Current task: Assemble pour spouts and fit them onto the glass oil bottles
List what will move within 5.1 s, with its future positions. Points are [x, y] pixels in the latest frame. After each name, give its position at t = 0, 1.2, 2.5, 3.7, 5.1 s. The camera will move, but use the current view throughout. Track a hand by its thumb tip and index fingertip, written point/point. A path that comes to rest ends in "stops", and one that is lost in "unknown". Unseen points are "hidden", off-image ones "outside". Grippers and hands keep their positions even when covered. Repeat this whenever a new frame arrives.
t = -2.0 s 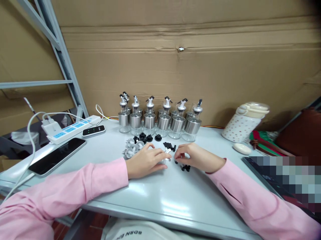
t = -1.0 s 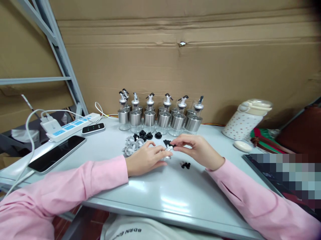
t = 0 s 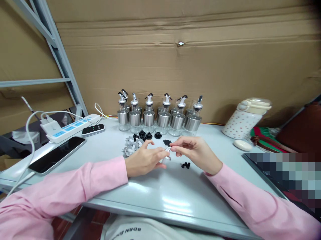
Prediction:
silver pour spout body: [167, 153] [171, 144] [166, 152] [166, 159] [161, 148]
black ribbed spout stopper: hidden [136, 137] [160, 157] [160, 164] [161, 153]
left hand: [167, 166]/[169, 156] [134, 134]/[132, 135] [154, 157]/[155, 158] [156, 166]/[166, 161] [159, 157]/[167, 146]
right hand: [170, 150]/[172, 149] [178, 147]/[176, 142] [172, 151]/[169, 148] [169, 157]/[168, 154] [164, 157]/[162, 150]

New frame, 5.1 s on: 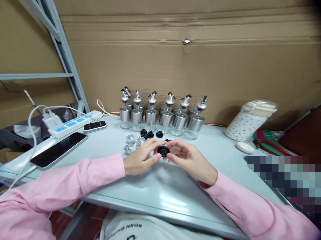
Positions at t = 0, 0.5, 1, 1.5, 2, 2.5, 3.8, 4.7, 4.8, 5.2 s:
silver pour spout body: [164, 147] [164, 145] [163, 148] [162, 146] [164, 148] [162, 147] [164, 154] [164, 156] [165, 152] [161, 153]
black ribbed spout stopper: [164, 151] [164, 153] [169, 150] [169, 147] [170, 148] [166, 151] [164, 159] [165, 161] [165, 158] [160, 158]
left hand: [161, 156]/[169, 145] [160, 157]/[160, 149] [159, 150]/[162, 145] [158, 148]/[160, 146] [158, 149]/[160, 150] [161, 145]/[164, 148] [162, 166]/[157, 164] [160, 166]/[157, 164] [162, 163]/[160, 158] [164, 163]/[167, 154]
right hand: [166, 156]/[164, 149] [169, 159]/[165, 148] [173, 153]/[165, 146] [169, 152]/[171, 147] [171, 152]/[169, 148] [172, 152]/[164, 145] [169, 165]/[161, 156] [172, 167]/[168, 161] [172, 162]/[169, 156] [167, 158]/[169, 157]

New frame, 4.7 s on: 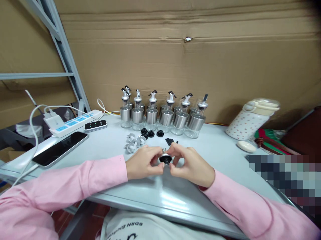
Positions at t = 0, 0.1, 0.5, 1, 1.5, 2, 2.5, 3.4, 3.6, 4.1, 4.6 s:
silver pour spout body: [165, 155] [165, 151] [162, 152] [163, 148] [165, 151] [162, 149] [163, 152] [163, 155] stops
black ribbed spout stopper: [166, 160] [166, 157] [161, 157] [161, 155] [161, 155] [158, 153] [159, 153] [159, 156] stops
black spout lever: hidden hidden hidden [176, 144] [177, 146] [179, 156] [175, 145] [171, 149] stops
left hand: [161, 165]/[158, 163] [162, 162]/[161, 157] [164, 162]/[168, 153] [163, 159]/[170, 155] [162, 158]/[169, 157] [158, 155]/[166, 154] [163, 157]/[165, 154] [161, 160]/[169, 142] [161, 159]/[170, 144] stops
right hand: [173, 166]/[169, 160] [172, 161]/[169, 155] [167, 157]/[169, 156] [182, 140]/[179, 141] [182, 147]/[179, 149] [185, 151]/[178, 152] [177, 144]/[178, 150] [172, 150]/[175, 158] [171, 151]/[174, 160] [173, 154]/[174, 160] [170, 155]/[172, 162]

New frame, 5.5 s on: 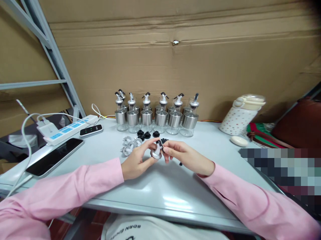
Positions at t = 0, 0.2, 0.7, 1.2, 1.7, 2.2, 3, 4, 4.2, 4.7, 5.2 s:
silver pour spout body: [157, 153] [157, 152] [159, 150] [173, 183] [186, 213] [163, 170] [160, 165] stops
black ribbed spout stopper: [152, 155] [153, 154] [154, 151] [180, 186] [191, 229] hidden hidden hidden hidden hidden hidden
black spout lever: [160, 145] [163, 145] [166, 144] [163, 176] [181, 196] [160, 171] [155, 167] stops
bunch of small black plugs: [181, 164] [181, 164] [181, 164] [181, 164] [181, 164] [179, 160] [180, 159] [178, 161] [182, 165] [179, 158] [179, 157]
left hand: [156, 158]/[160, 139] [157, 158]/[156, 133] [157, 154]/[158, 144] [158, 155]/[157, 155] [176, 214]/[194, 212] [160, 173]/[163, 170] [158, 164]/[164, 167] stops
right hand: [162, 148]/[164, 155] [164, 148]/[160, 144] [165, 151]/[159, 151] [171, 144]/[176, 153] [172, 143]/[170, 146] [177, 152]/[172, 154] [179, 153]/[176, 156] [179, 162]/[173, 162] [187, 172]/[178, 170] [182, 158]/[181, 156] [180, 152]/[181, 155]

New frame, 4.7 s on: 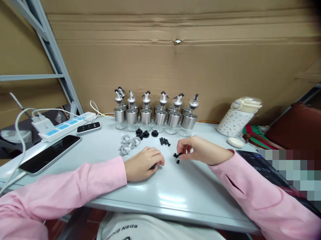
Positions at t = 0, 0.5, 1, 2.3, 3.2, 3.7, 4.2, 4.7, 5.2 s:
right hand: [180, 157]/[179, 156] [178, 151]/[179, 154] [177, 151]/[178, 155] [180, 149]/[177, 151] [181, 155]/[175, 155] [181, 156]/[179, 155] [187, 158]/[182, 153] [187, 154]/[180, 155] [185, 157]/[177, 154]

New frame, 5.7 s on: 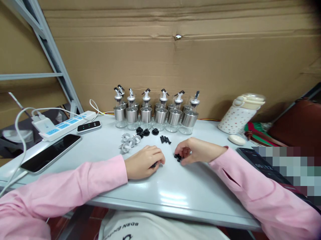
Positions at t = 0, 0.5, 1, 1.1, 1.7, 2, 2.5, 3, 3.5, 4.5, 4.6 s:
silver pour spout body: [160, 163] [159, 163] [160, 163] [160, 163] [159, 163] [159, 163] [157, 152] [167, 140] [206, 94] [181, 106] [173, 110]
black ribbed spout stopper: hidden hidden hidden hidden hidden hidden hidden [162, 142] [203, 100] [176, 111] [168, 115]
black spout lever: [153, 165] [153, 165] [154, 165] [154, 165] [153, 165] [153, 165] [163, 151] [174, 134] [208, 88] [184, 102] [176, 106]
bunch of small black plugs: [178, 157] [177, 157] [175, 152] [175, 151] [175, 153] [175, 153] [175, 154] [175, 154] [175, 154] [175, 154] hidden
glass oil bottle with steel sleeve: [186, 111] [186, 111] [186, 111] [186, 111] [186, 111] [186, 111] [186, 111] [186, 111] [186, 111] [159, 140] [145, 155]
left hand: [158, 163]/[163, 166] [158, 162]/[163, 166] [158, 162]/[163, 166] [158, 162]/[163, 166] [158, 163]/[163, 166] [158, 163]/[163, 166] [157, 159]/[161, 148] [159, 156]/[162, 138] [156, 154]/[162, 143] [145, 132]/[150, 132] [145, 141]/[155, 134]
right hand: [181, 164]/[176, 157] [179, 162]/[174, 159] [176, 155]/[172, 154] [176, 154]/[171, 152] [178, 156]/[172, 152] [178, 158]/[173, 152] [163, 158]/[162, 151] [170, 139]/[168, 137] [204, 91]/[202, 94] unknown

